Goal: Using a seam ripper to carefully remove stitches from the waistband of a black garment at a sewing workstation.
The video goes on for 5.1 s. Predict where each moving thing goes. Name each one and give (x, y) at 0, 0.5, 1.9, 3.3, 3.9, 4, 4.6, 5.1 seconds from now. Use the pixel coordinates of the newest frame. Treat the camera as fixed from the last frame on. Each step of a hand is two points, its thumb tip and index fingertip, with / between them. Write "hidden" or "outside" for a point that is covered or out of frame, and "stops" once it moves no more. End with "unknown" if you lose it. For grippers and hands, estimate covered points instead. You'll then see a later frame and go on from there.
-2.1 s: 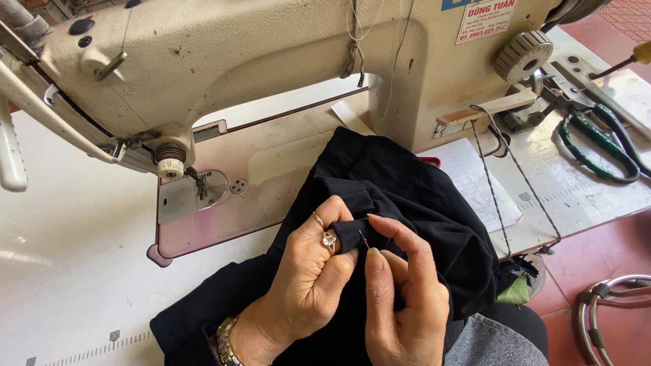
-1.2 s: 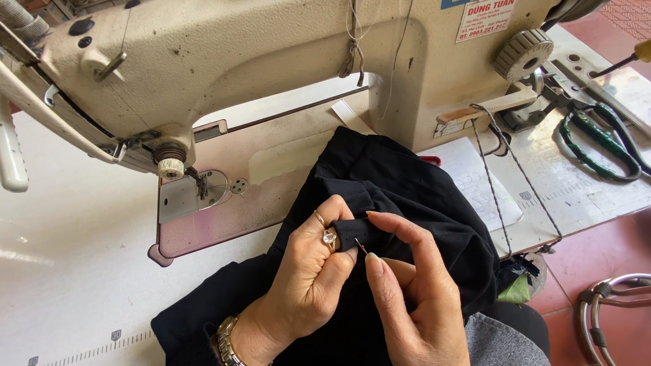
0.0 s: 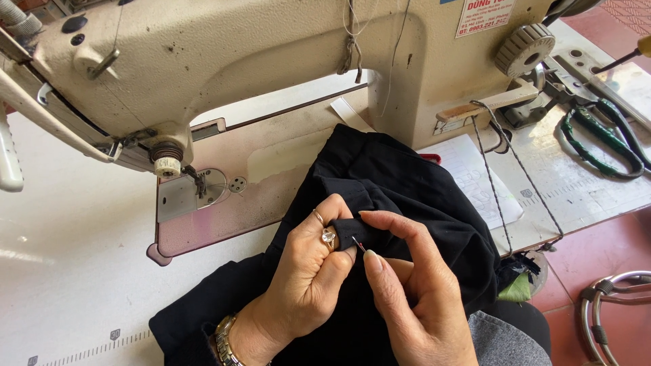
black garment: (348, 232) (347, 233) (350, 233) (360, 235) (363, 237) (362, 235) (356, 232) (356, 232)
blue-handled seam ripper: (364, 251) (364, 251) (370, 246) (376, 235) (390, 254) (387, 246) (375, 253) (370, 252)
left hand: (347, 243)/(346, 253) (345, 243)/(349, 255) (351, 245)/(336, 275) (356, 244)/(343, 268) (353, 242)/(331, 281) (356, 241)/(339, 275) stops
right hand: (367, 258)/(361, 218) (367, 259)/(359, 221) (378, 253)/(365, 218) (387, 232)/(353, 216) (397, 232)/(361, 219) (396, 240)/(369, 219) (382, 258)/(373, 219) (377, 258)/(370, 220)

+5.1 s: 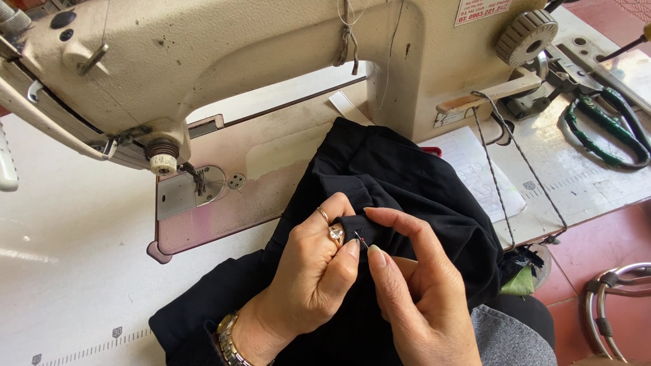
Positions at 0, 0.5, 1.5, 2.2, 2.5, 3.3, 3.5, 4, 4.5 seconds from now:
blue-handled seam ripper: (367, 246) (379, 236) (379, 242) (370, 246) (369, 246) (395, 244) (404, 240) (387, 244) (384, 243)
left hand: (354, 242)/(338, 273) (357, 238)/(339, 271) (356, 239)/(338, 271) (354, 240)/(339, 270) (356, 242)/(340, 272) (356, 238)/(338, 271) (353, 240)/(352, 247) (350, 241)/(356, 245) (351, 243)/(358, 245)
right hand: (374, 253)/(367, 214) (386, 241)/(365, 214) (387, 245)/(365, 211) (376, 253)/(362, 212) (377, 254)/(361, 214) (404, 239)/(378, 211) (412, 241)/(394, 209) (393, 249)/(386, 210) (388, 251)/(382, 212)

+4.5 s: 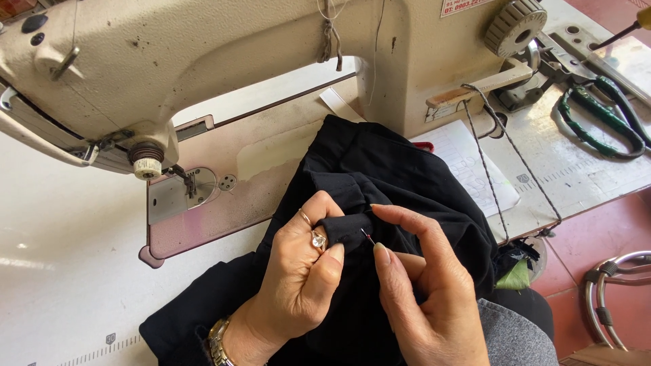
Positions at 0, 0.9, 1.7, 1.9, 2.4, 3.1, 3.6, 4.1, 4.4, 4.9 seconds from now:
blue-handled seam ripper: (373, 243) (376, 244) (383, 243) (377, 245) (382, 232) (379, 248) stops
left hand: (339, 244)/(347, 246) (340, 245)/(344, 246) (335, 246)/(329, 269) (335, 246)/(327, 274) (340, 249)/(347, 253) (353, 240)/(342, 256) (349, 237)/(343, 258) (348, 241)/(340, 259) (350, 239)/(338, 261) (350, 239)/(342, 257)
right hand: (378, 252)/(371, 211) (381, 252)/(374, 210) (389, 250)/(376, 211) (381, 254)/(372, 211) (389, 243)/(372, 213) (387, 253)/(371, 210) stops

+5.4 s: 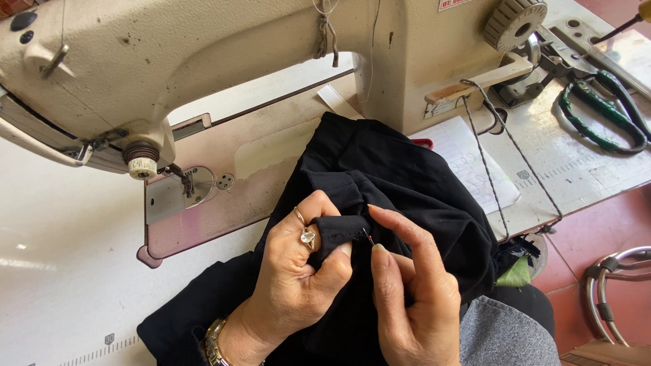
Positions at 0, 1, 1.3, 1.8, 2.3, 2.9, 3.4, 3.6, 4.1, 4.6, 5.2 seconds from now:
blue-handled seam ripper: (372, 243) (391, 230) (375, 242) (375, 243) (374, 243) (379, 242) (374, 244) (373, 243) (373, 239) (372, 243) (377, 238)
right hand: (378, 253)/(372, 210) (398, 237)/(373, 208) (382, 250)/(371, 205) (383, 249)/(370, 206) (380, 250)/(369, 208) (386, 250)/(371, 207) (380, 252)/(369, 209) (379, 253)/(368, 209) (380, 245)/(369, 206) (376, 250)/(369, 207) (384, 244)/(370, 208)

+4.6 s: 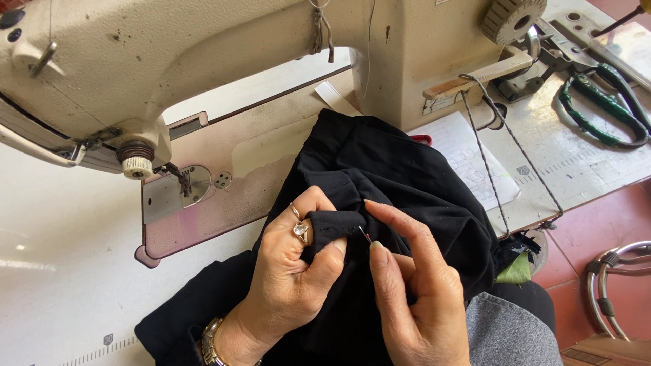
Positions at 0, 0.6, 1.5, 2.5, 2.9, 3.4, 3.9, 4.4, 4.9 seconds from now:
black garment: (339, 225) (341, 226) (341, 227) (341, 226) (343, 229) (347, 230) (350, 232) (342, 227) (344, 228)
blue-handled seam ripper: (370, 241) (376, 236) (371, 241) (369, 238) (370, 233) (388, 256) (390, 257) (381, 247) (377, 242)
left hand: (341, 231)/(337, 251) (344, 233)/(334, 250) (344, 234)/(334, 256) (343, 234)/(336, 250) (349, 237)/(342, 255) (350, 239)/(335, 263) (352, 243)/(349, 260) (345, 232)/(332, 258) (349, 235)/(338, 250)
right hand: (374, 249)/(367, 205) (383, 243)/(368, 206) (380, 252)/(379, 205) (374, 249)/(372, 201) (375, 245)/(369, 203) (390, 226)/(353, 208) (389, 226)/(354, 211) (388, 245)/(369, 199) (384, 242)/(366, 201)

